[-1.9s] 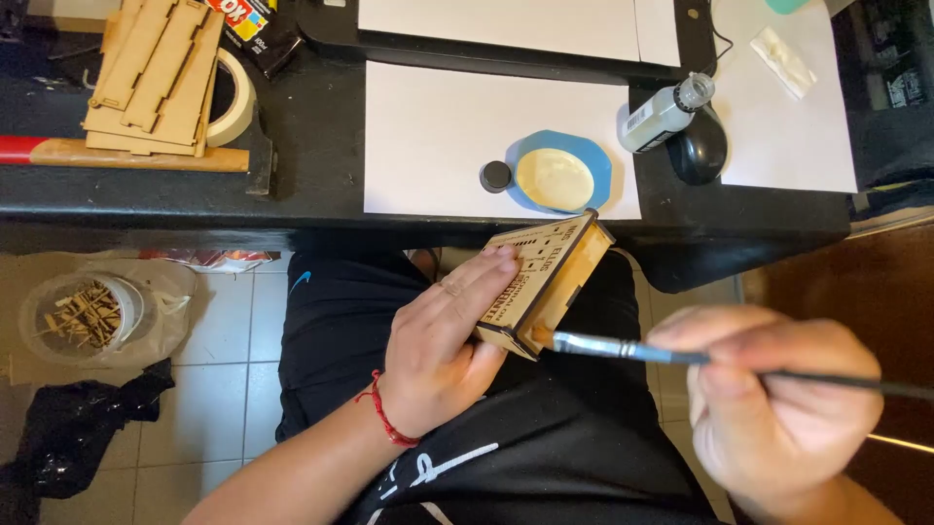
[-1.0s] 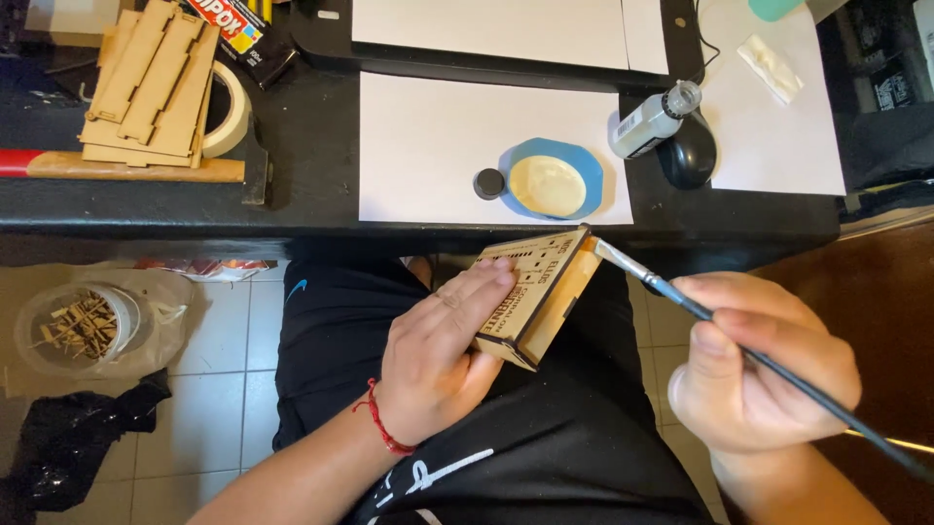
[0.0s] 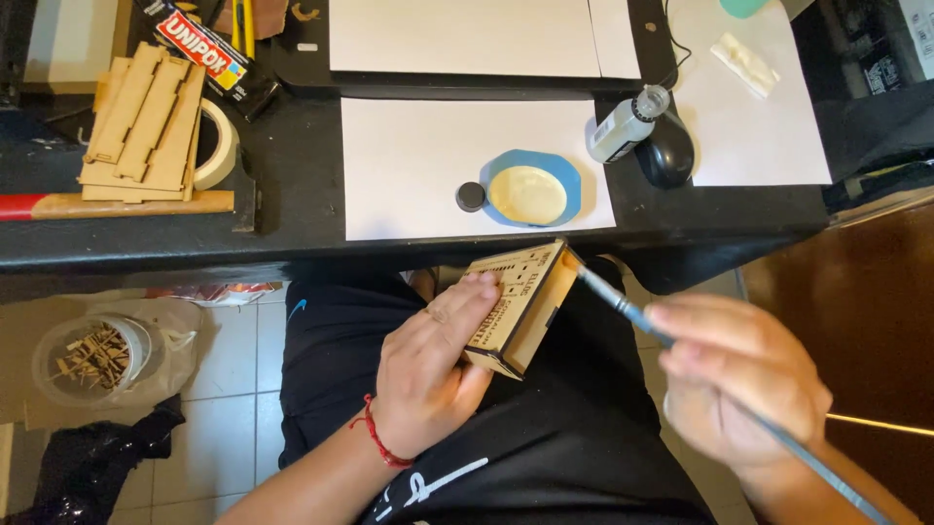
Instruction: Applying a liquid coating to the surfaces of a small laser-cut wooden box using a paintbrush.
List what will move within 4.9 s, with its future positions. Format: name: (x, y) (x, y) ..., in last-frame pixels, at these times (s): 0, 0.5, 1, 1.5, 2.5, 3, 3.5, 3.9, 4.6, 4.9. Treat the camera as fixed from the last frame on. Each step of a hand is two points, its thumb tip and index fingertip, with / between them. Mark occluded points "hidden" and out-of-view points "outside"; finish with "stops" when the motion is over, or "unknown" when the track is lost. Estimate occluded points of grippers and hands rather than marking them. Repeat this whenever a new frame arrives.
black-handled paintbrush: (722, 391) (706, 391) (677, 384) (694, 376) (730, 365) (739, 346) (730, 374) (749, 339) (676, 453) (738, 369)
right hand: (660, 358)/(681, 349) (660, 365)/(683, 361) (636, 359)/(648, 350) (644, 351)/(655, 340) (679, 352)/(688, 337) (704, 337)/(704, 320) (685, 370)/(683, 354) (693, 315)/(695, 303) (723, 508)/(648, 451) (687, 371)/(685, 354)

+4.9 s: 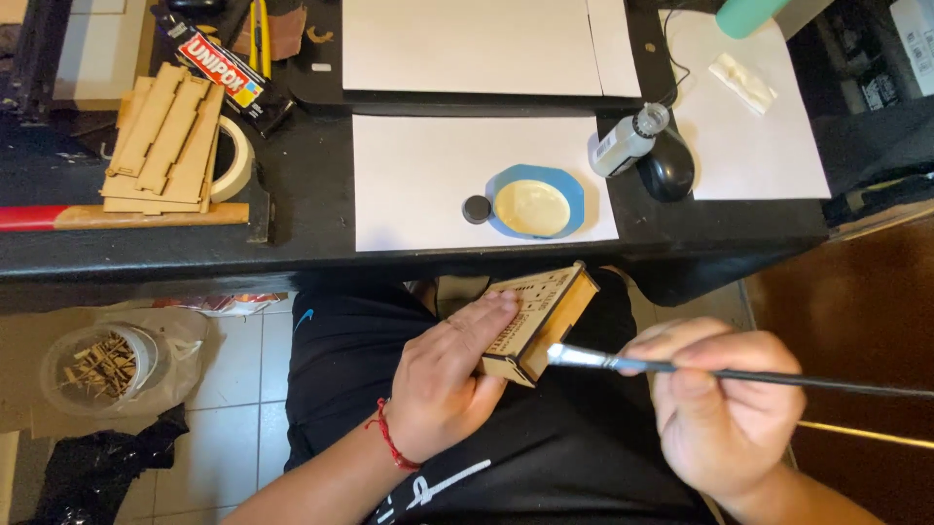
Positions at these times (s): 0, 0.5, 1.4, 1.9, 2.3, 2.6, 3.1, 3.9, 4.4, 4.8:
black-handled paintbrush: (737, 375) (672, 345) (709, 380) (699, 378) (719, 435) (732, 386) (749, 349) (749, 383) (735, 435) (754, 365)
right hand: (688, 377)/(686, 361) (668, 336)/(665, 343) (676, 371)/(670, 379) (669, 368)/(667, 371) (681, 404)/(668, 410) (692, 363)/(688, 369) (705, 322)/(706, 319) (702, 344)/(694, 355) (690, 414)/(691, 412) (720, 341)/(732, 339)

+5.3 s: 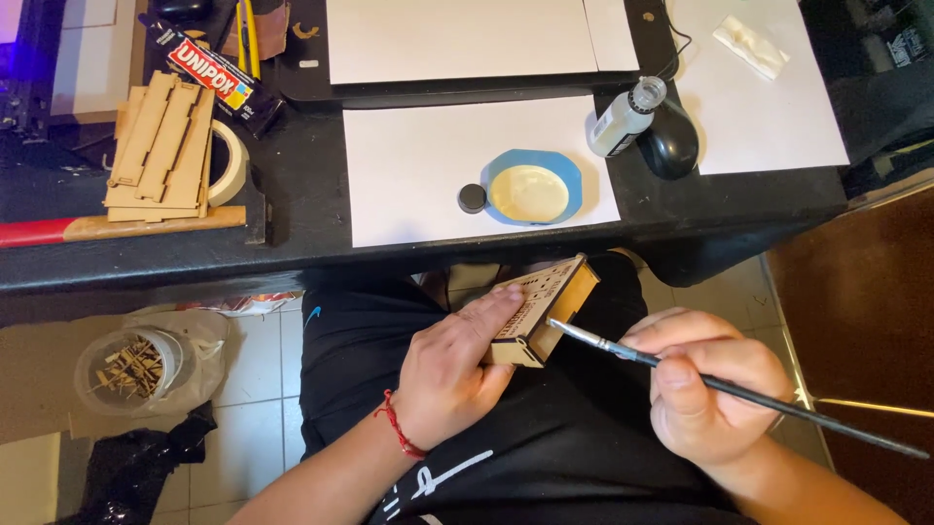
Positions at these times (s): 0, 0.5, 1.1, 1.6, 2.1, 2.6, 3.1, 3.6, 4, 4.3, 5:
laser-cut wooden box: (541, 309) (532, 303) (527, 302) (524, 302) (519, 294) (518, 299) (512, 294) (444, 266) (447, 278) (448, 283) (473, 287)
black-handled paintbrush: (731, 388) (706, 390) (679, 399) (670, 393) (735, 366) (699, 371) (726, 382) (635, 194) (651, 171) (679, 163) (673, 226)
left hand: (494, 355)/(516, 296) (497, 352)/(509, 287) (504, 348)/(506, 286) (509, 342)/(509, 288) (503, 335)/(498, 281) (481, 334)/(496, 286) (478, 337)/(488, 283) (449, 301)/(425, 266) (437, 293)/(428, 270) (429, 285)/(433, 271) (475, 312)/(460, 261)
right hand: (677, 368)/(679, 363) (657, 380)/(660, 365) (634, 390)/(641, 369) (631, 385)/(634, 366) (764, 381)/(742, 349) (647, 329)/(631, 324) (715, 375)/(681, 367) (581, 188)/(586, 186) (593, 168)/(600, 184) (673, 141)/(659, 164) (617, 226)/(615, 226)

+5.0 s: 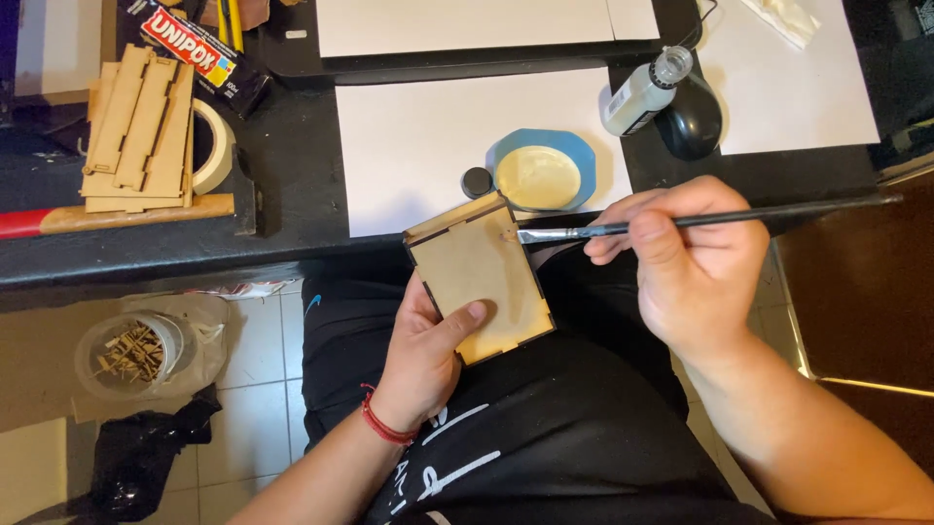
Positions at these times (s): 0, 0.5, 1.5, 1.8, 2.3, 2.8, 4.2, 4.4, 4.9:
laser-cut wooden box: (479, 279) (486, 291) (495, 298) (492, 300) (492, 301) (501, 309) (522, 332) stops
black-handled paintbrush: (703, 219) (697, 222) (721, 235) (684, 275) (702, 313) (736, 409) (765, 392) (771, 365) (716, 412)
left hand: (482, 307)/(465, 250) (484, 316)/(475, 268) (495, 319)/(488, 272) (497, 318)/(484, 283) (494, 326)/(485, 274) (501, 338)/(491, 291) (508, 363)/(516, 306) (511, 362)/(517, 302) (517, 367)/(521, 307)
right hand: (640, 219)/(637, 216) (636, 219)/(640, 220) (669, 233)/(664, 232) (608, 264)/(614, 275) (615, 295)/(620, 294) (615, 373)/(640, 366) (696, 366)/(700, 349) (716, 356)/(726, 326) (656, 391)/(663, 377)

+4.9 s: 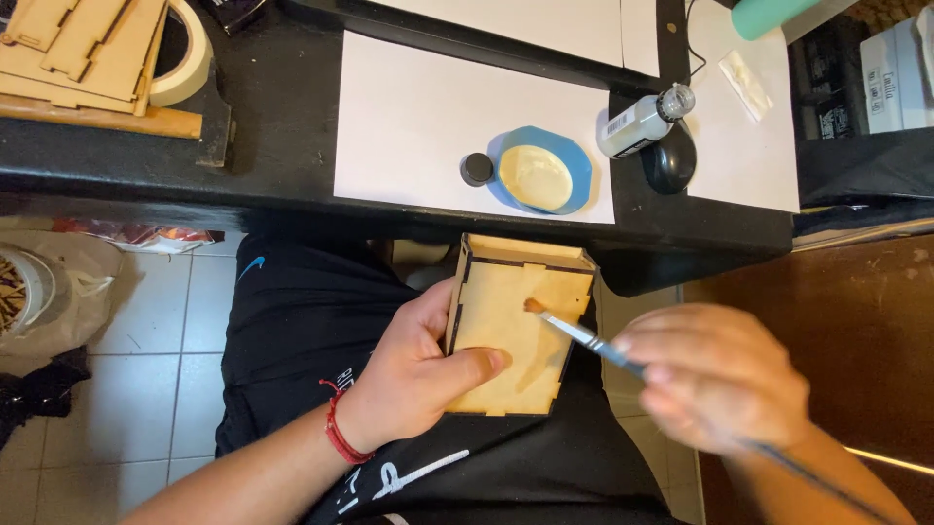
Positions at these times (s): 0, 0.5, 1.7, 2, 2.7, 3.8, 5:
laser-cut wooden box: (520, 325) (519, 326) (513, 319) (504, 313) (489, 298) (499, 310) (508, 320)
black-handled paintbrush: (700, 417) (685, 418) (706, 386) (687, 370) (654, 333) (659, 444) (690, 436)
left hand: (505, 359)/(514, 299) (502, 359)/(508, 308) (499, 350)/(506, 298) (495, 335)/(499, 295) (481, 313)/(479, 276) (490, 331)/(486, 298) (495, 344)/(495, 302)
right hand: (643, 394)/(654, 381) (627, 407)/(632, 393) (641, 362)/(652, 343) (619, 344)/(623, 330) (588, 305)/(588, 308) (594, 429)/(606, 415) (610, 418)/(616, 412)

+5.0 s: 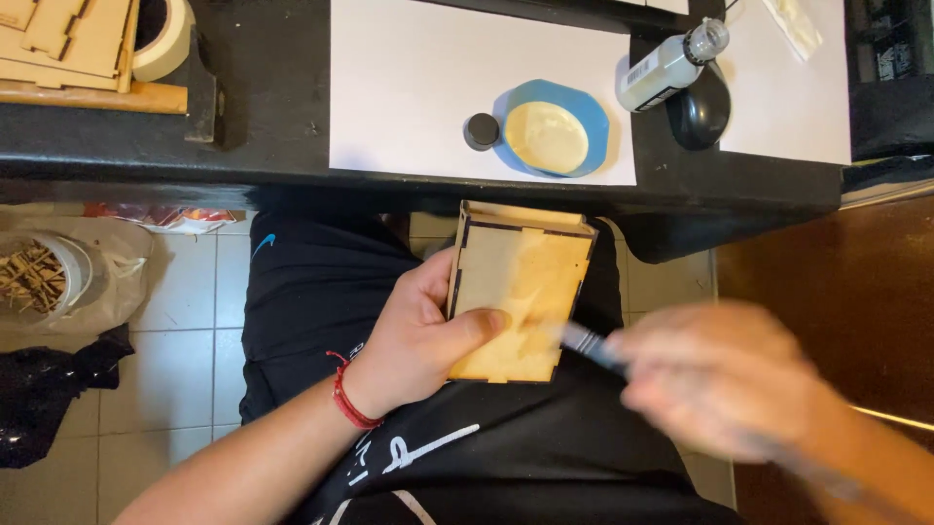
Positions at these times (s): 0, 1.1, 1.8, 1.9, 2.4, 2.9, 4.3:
laser-cut wooden box: (518, 293) (502, 279) (518, 287) (523, 290) (522, 291) (520, 290) (494, 279)
black-handled paintbrush: (715, 416) (733, 427) (715, 372) (715, 389) (677, 438) (716, 423) (703, 185)
left hand: (504, 318)/(505, 274) (475, 277)/(488, 255) (499, 298)/(510, 268) (502, 303)/(514, 277) (498, 294)/(511, 274) (497, 290)/(510, 271) (473, 280)/(483, 259)
right hand: (626, 395)/(632, 389) (682, 412)/(676, 402) (629, 355)/(642, 360) (631, 370)/(639, 359) (629, 436)/(667, 426) (651, 404)/(679, 391) (632, 156)/(636, 164)

